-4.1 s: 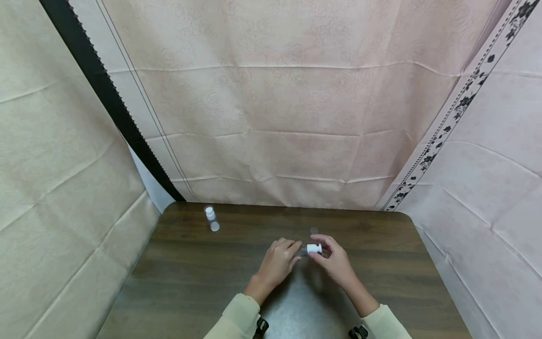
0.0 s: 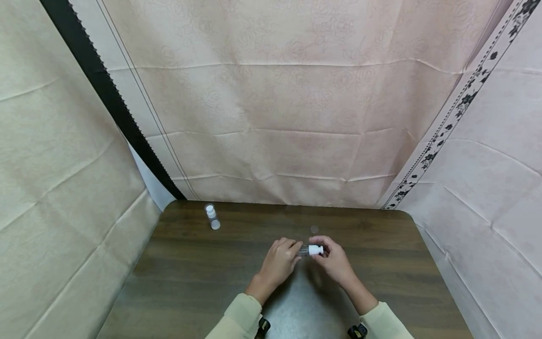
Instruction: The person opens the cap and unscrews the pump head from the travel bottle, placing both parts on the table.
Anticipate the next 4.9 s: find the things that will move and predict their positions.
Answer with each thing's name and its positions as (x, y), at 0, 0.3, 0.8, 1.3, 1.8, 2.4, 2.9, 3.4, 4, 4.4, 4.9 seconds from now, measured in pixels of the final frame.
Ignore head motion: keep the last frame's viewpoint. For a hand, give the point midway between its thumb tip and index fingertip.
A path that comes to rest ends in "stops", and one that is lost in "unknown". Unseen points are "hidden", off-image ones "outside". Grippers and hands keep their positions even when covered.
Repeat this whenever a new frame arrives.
white pump head: (316, 250) (316, 250) (314, 249) (316, 249) (316, 248) (316, 248) (315, 249) (316, 249) (320, 246) (323, 243) (326, 241)
right hand: (309, 248) (309, 247) (310, 243) (309, 247) (309, 247) (309, 245) (310, 247) (310, 249) (314, 245) (318, 243) (322, 237)

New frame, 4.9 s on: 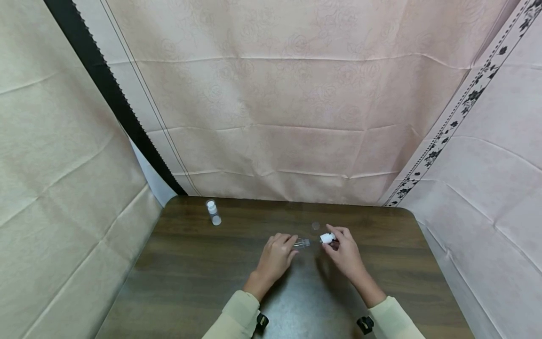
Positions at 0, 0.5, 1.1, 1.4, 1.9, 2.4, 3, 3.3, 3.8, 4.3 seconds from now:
white pump head: (328, 238) (331, 234) (335, 229) (335, 229) (334, 230) stops
right hand: (323, 235) (328, 234) (334, 229) stops

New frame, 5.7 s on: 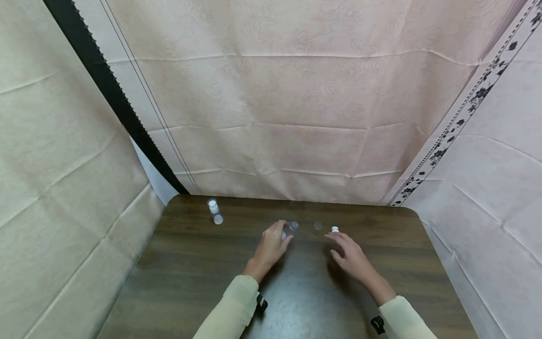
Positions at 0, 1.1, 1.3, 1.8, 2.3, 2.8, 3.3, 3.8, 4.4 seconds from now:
left hand: (288, 230) (291, 220) (291, 219) (289, 221) (289, 222) (284, 220) (275, 222) (260, 227) (235, 228)
right hand: (327, 243) (311, 270) (308, 274) (307, 277) (306, 275) (305, 264) (299, 247) (289, 240) (276, 237)

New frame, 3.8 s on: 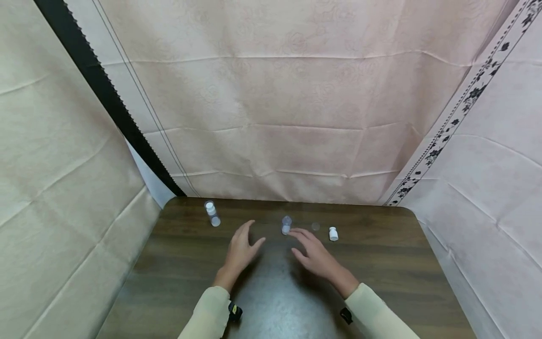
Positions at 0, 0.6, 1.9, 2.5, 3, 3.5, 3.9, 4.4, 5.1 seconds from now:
clear travel bottle with white pump and cap: (212, 214) (212, 214) (212, 214) (212, 212) (211, 215) (213, 214) (218, 214) (234, 220) (256, 228)
left hand: (257, 229) (232, 230) (206, 215) (212, 212) (210, 213) (212, 213) (218, 214) (235, 219) (256, 227)
right hand: (287, 241) (274, 239) (253, 248) (248, 254) (250, 253) (256, 245) (263, 238) (271, 236) (285, 234)

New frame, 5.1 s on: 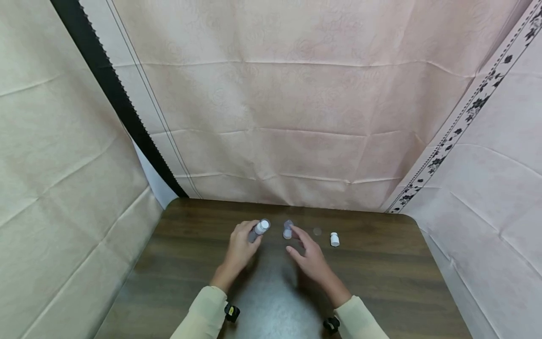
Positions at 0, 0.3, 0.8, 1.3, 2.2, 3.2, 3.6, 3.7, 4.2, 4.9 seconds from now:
clear travel bottle with white pump and cap: (258, 231) (266, 236) (281, 243) (289, 246) (292, 246) (297, 250) (298, 252) stops
left hand: (258, 229) (266, 234) (279, 242) (286, 245) (286, 246) (290, 250) (292, 252) (293, 252) (294, 254) (295, 257)
right hand: (287, 237) (289, 237) (290, 237) (292, 243) (299, 244) (301, 249) (303, 251) (303, 251) stops

